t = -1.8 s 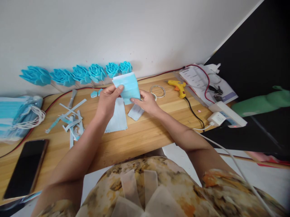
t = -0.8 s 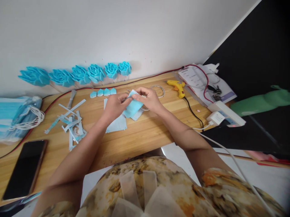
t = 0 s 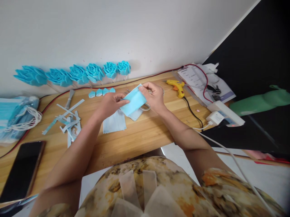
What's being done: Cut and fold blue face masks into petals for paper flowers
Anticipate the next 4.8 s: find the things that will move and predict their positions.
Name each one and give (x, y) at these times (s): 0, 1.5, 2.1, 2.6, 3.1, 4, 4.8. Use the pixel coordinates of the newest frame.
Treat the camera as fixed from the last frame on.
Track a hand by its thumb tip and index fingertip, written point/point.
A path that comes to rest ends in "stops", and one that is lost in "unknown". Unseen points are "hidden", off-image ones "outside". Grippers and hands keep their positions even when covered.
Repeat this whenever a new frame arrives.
blue face mask sheet: (133, 101) (127, 86) (130, 87) (116, 90) (130, 103) (135, 107) (129, 100)
left hand: (130, 101)/(125, 104) (118, 86)/(115, 91) (117, 85)/(115, 95) (109, 80)/(106, 86) (134, 97)/(131, 95) (137, 107)/(134, 108) (119, 104)/(115, 107)
right hand: (139, 86)/(141, 92) (140, 85)/(140, 90) (145, 81)/(146, 90) (128, 102)/(125, 102) (132, 93)/(134, 96) (133, 92)/(137, 96) (140, 86)/(140, 91)

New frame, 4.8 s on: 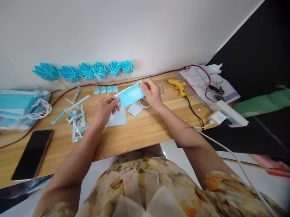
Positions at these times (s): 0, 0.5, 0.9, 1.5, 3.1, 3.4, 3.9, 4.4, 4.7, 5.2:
blue face mask sheet: (130, 95) (129, 95) (129, 95) (128, 96) (127, 100) (125, 110) (122, 104) (118, 97) (118, 96) (121, 99)
right hand: (140, 82)/(141, 88) (139, 85)/(140, 89) (140, 85)/(141, 89) (139, 85)/(140, 89) (136, 88)/(136, 91) (128, 98)/(129, 101) (125, 101)/(123, 96) (126, 104)/(131, 104) (128, 102)/(131, 103) (123, 105)/(129, 103)

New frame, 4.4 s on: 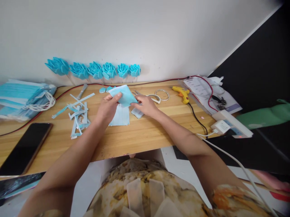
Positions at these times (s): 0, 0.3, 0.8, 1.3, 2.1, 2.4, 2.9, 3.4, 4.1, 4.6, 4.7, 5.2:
blue face mask sheet: (124, 96) (124, 95) (127, 98) (129, 101) (133, 104) (135, 107) (127, 98) (122, 93) (134, 107) (137, 99) stops
left hand: (123, 93)/(123, 95) (124, 93)/(122, 97) (128, 96)/(127, 97) (130, 98)/(129, 98) (136, 103)/(134, 102) (137, 105)/(135, 104) (129, 97)/(127, 96) (122, 92)/(121, 93) (136, 104)/(135, 106) (134, 106)/(131, 109) (133, 105)/(130, 108) (131, 105)/(129, 106)
right hand: (131, 104)/(135, 105) (133, 103)/(136, 104) (129, 103)/(134, 103) (131, 100)/(138, 102) (134, 97)/(139, 102) (136, 96)/(141, 104) (132, 100)/(137, 103) (131, 104)/(140, 106) (130, 102)/(133, 102) (141, 88)/(143, 93) (143, 87)/(144, 92) (143, 87)/(143, 90)

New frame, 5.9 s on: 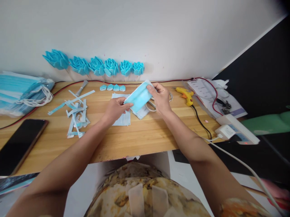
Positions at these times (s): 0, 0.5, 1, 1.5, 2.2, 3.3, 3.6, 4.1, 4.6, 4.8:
blue face mask sheet: (139, 97) (139, 96) (139, 97) (138, 94) (138, 90) (137, 92) stops
left hand: (134, 104)/(130, 107) (134, 103)/(130, 106) (133, 103)/(130, 106) (131, 98)/(126, 106) (124, 96)/(128, 95) (124, 93)/(119, 102) stops

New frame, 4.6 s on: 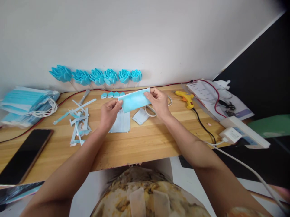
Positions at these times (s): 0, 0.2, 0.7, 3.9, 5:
blue face mask sheet: (135, 100) (136, 100) (136, 100) (121, 98) (129, 112)
right hand: (145, 92)/(146, 96) (145, 92)/(146, 96) (146, 92)/(146, 96) (126, 108)/(125, 107) (133, 99)/(133, 102)

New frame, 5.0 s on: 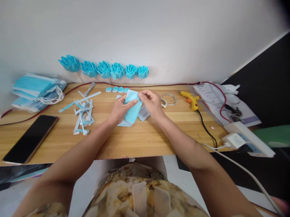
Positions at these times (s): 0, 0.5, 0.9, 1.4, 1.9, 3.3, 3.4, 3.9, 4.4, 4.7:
blue face mask sheet: (133, 107) (132, 107) (134, 112) (125, 98) (124, 97) (126, 101) (127, 101) (132, 107) (133, 109) (135, 112)
left hand: (139, 100)/(136, 98) (140, 103)/(136, 102) (145, 108)/(137, 110) (131, 93)/(127, 95) (128, 92)/(126, 94) (129, 92)/(126, 98) (130, 92)/(127, 99) (137, 98)/(135, 101) (142, 104)/(136, 106) (145, 107)/(137, 110)
right hand: (138, 94)/(137, 97) (137, 94)/(136, 98) (134, 98)/(136, 102) (127, 105)/(134, 110) (128, 109)/(136, 113) (131, 99)/(134, 105) (132, 98)/(134, 104) (136, 95)/(139, 101) stops

